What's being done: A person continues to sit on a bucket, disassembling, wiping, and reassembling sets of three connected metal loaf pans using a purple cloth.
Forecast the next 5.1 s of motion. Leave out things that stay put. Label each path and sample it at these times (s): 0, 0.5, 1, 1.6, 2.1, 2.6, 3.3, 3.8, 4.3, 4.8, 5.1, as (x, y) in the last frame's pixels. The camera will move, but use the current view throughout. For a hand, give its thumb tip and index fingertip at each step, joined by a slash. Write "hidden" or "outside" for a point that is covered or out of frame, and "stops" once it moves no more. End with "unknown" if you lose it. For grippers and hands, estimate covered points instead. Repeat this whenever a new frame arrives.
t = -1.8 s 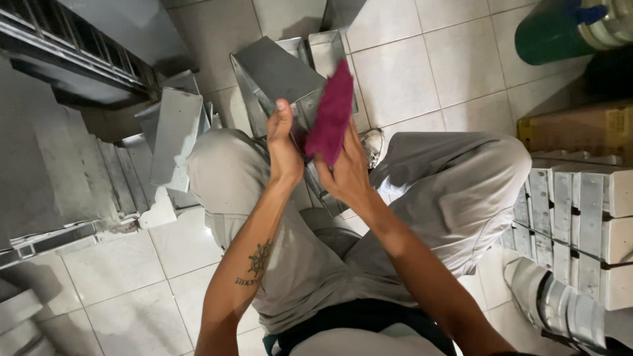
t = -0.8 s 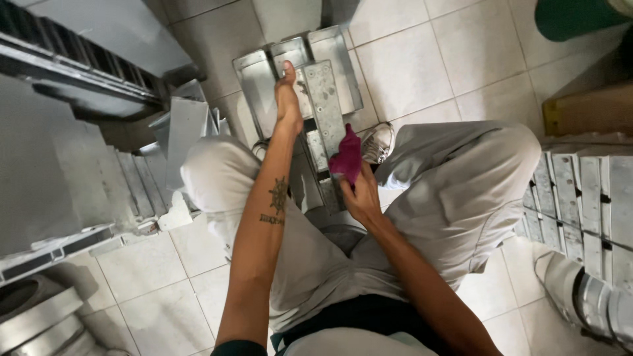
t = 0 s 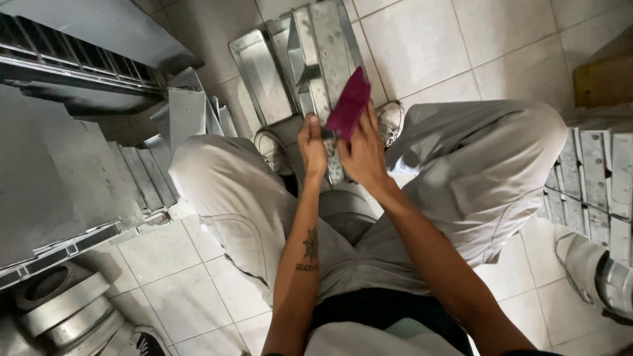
set of three connected metal loaf pans: (324, 87) (323, 80) (324, 79) (332, 92) (331, 85) (330, 87) (311, 91) (317, 96) (304, 97) (282, 94) (279, 97)
purple cloth: (349, 105) (330, 100) (331, 108) (344, 164) (348, 134) (351, 112) (363, 130) (353, 156) (348, 176) (341, 173) (374, 125)
left hand: (316, 119)/(315, 115) (314, 114)/(326, 117) (314, 111)/(326, 109) (315, 108)/(319, 103) (314, 116)/(321, 108) (322, 112)/(323, 109) (264, 122)/(272, 111) (275, 129)/(280, 115) (252, 130)/(263, 124) (221, 131)/(242, 137) (228, 135)/(245, 139)
right hand: (343, 141)/(342, 115) (329, 145)/(319, 114) (332, 149)/(320, 120) (347, 202)/(335, 182) (350, 175)/(344, 144) (348, 111)/(347, 123) (357, 157)/(359, 166) (348, 182)/(348, 185) (358, 205)/(352, 215) (353, 214)/(337, 214) (380, 156)/(372, 145)

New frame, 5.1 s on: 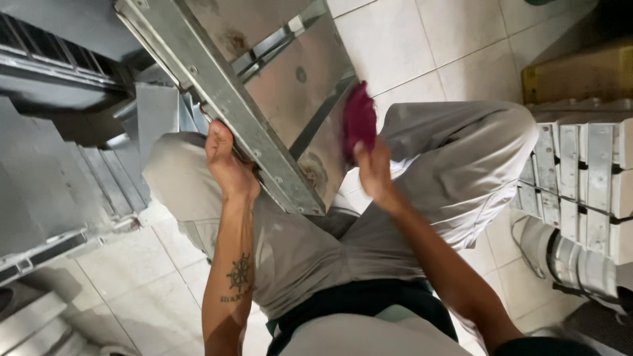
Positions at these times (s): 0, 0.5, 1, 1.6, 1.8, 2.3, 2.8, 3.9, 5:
set of three connected metal loaf pans: (267, 91) (257, 92) (264, 93) (261, 90) (259, 94) (274, 100) (318, 104) (322, 102) (317, 107)
purple cloth: (359, 121) (363, 121) (371, 118) (347, 130) (354, 157) (325, 130) (352, 107) (347, 128) (361, 102)
left hand: (214, 130)/(232, 134) (202, 130)/(224, 129) (216, 133)/(232, 130) (217, 141)/(236, 145) (220, 137)/(239, 141) (250, 143)/(247, 132) (275, 138)/(293, 134) (267, 147)/(284, 139) (266, 146)/(284, 134)
right hand: (365, 150)/(357, 141) (364, 161)/(354, 152) (371, 124)/(370, 127) (356, 119)/(347, 116) (353, 167)/(347, 163) (329, 163)/(331, 130) (355, 135)/(338, 106) (360, 154)/(336, 127) (364, 111)/(351, 104)

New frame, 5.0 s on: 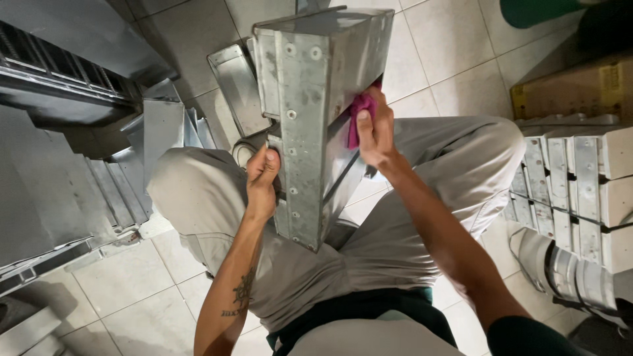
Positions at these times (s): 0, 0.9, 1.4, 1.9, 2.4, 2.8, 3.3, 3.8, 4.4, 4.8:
set of three connected metal loaf pans: (318, 119) (316, 117) (321, 124) (299, 120) (310, 126) (309, 132) (306, 127) (298, 117) (285, 121) (288, 119)
purple cloth: (360, 114) (360, 106) (345, 135) (317, 158) (334, 136) (317, 115) (314, 109) (318, 158) (367, 179) (363, 164)
left hand: (271, 155)/(288, 143) (272, 153)/(289, 142) (291, 151)/(307, 150) (282, 145)/(288, 128) (291, 119)/(292, 119) (295, 111)/(307, 119) (280, 116)/(291, 128) (277, 118)/(280, 122) (258, 126)/(256, 127) (253, 136)/(264, 144)
right hand: (363, 122)/(351, 115) (362, 119)/(349, 122) (352, 170)/(343, 150) (313, 183)/(312, 165) (336, 152)/(333, 134) (306, 161)/(301, 141) (310, 152)/(302, 135) (320, 213)/(310, 198) (428, 156)/(402, 159) (402, 145)/(386, 157)

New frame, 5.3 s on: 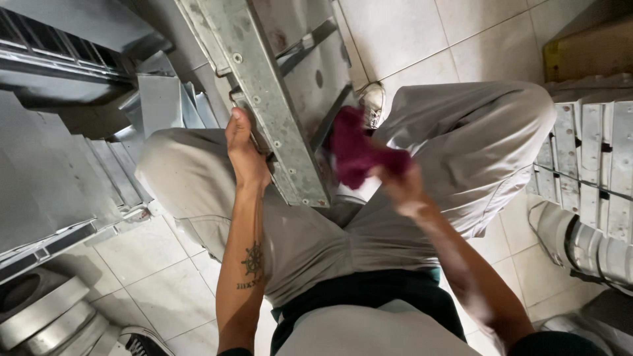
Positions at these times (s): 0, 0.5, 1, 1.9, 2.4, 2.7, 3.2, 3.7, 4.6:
set of three connected metal loaf pans: (285, 91) (304, 93) (300, 95) (265, 86) (268, 90) (291, 114) (305, 112) (295, 118) (283, 106)
purple cloth: (361, 151) (348, 141) (353, 133) (354, 120) (378, 123) (378, 146) (368, 154) (358, 156) (316, 106)
left hand: (237, 114)/(243, 109) (256, 130)/(265, 125) (253, 125)/(267, 126) (202, 120)/(230, 120) (210, 109)/(225, 110) (238, 77)/(244, 81) (235, 61)/(252, 74) (286, 128)/(270, 121) (277, 126)/(301, 112)
right hand: (390, 172)/(378, 158) (343, 170)/(340, 170) (345, 159)/(341, 165) (356, 162)/(352, 147) (384, 110)/(380, 113) (379, 137)/(380, 140) (369, 147)/(370, 158) (359, 153)/(358, 171) (317, 156)/(311, 140)

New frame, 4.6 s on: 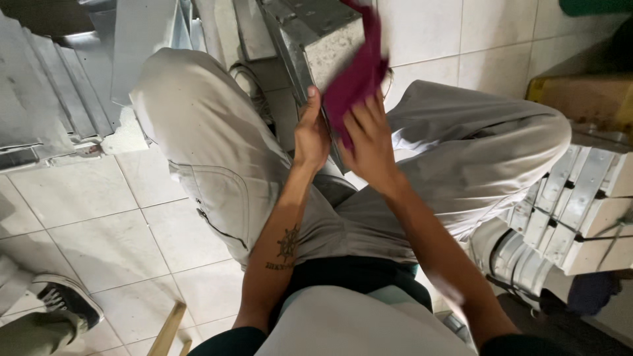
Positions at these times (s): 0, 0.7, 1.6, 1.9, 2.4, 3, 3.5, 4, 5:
set of three connected metal loaf pans: (326, 69) (327, 76) (332, 78) (333, 76) (326, 76) (318, 76) (324, 85) (329, 93) (427, 90)
purple cloth: (356, 79) (357, 134) (348, 97) (347, 131) (352, 107) (354, 85) (358, 102) (373, 164) (434, 130)
left hand: (315, 90)/(343, 81) (309, 82)/(339, 95) (318, 92)/(334, 103) (306, 86)/(343, 79) (308, 90)/(335, 87) (298, 89)/(308, 91) (308, 93)/(312, 100) (295, 85)/(311, 85) (395, 170)/(388, 139)
right hand: (340, 134)/(340, 115) (352, 158)/(346, 156) (344, 114)/(347, 103) (338, 142)/(336, 138) (349, 119)/(353, 119) (355, 96)/(347, 80) (352, 120)/(346, 127) (372, 176)/(365, 174) (436, 110)/(449, 128)

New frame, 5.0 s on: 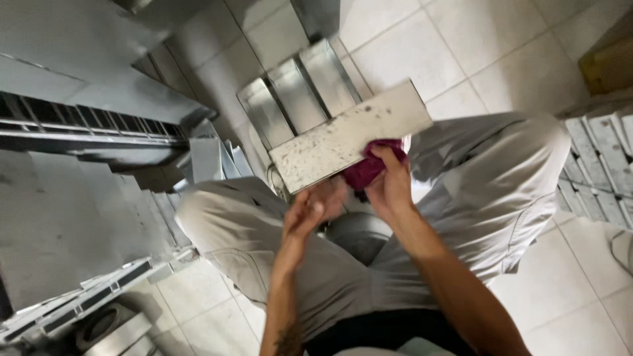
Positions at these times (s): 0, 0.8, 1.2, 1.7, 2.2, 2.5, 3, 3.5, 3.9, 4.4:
set of three connected metal loaf pans: (348, 138) (300, 144) (306, 147) (294, 154) (291, 157) (290, 152) (286, 143) (294, 143) (292, 142) (286, 142)
purple cloth: (371, 164) (299, 212) (276, 180) (293, 172) (306, 194) (292, 152) (322, 215) (286, 211) (292, 210) (314, 214)
left hand: (325, 208)/(326, 185) (274, 181)/(237, 153) (257, 181)/(233, 156) (266, 170)/(238, 152) (268, 171)/(238, 152) (273, 171)/(240, 154) (253, 186)/(225, 167) (254, 189)/(227, 173) (249, 187)/(223, 173) (242, 186)/(219, 174)
right hand: (367, 148)/(381, 158) (307, 229)/(298, 229) (296, 177)/(282, 183) (282, 200)/(285, 200) (321, 216)/(320, 216) (311, 174)/(304, 172) (334, 232)/(316, 222) (290, 227)/(291, 200) (299, 228)/(282, 218) (321, 227)/(334, 249)

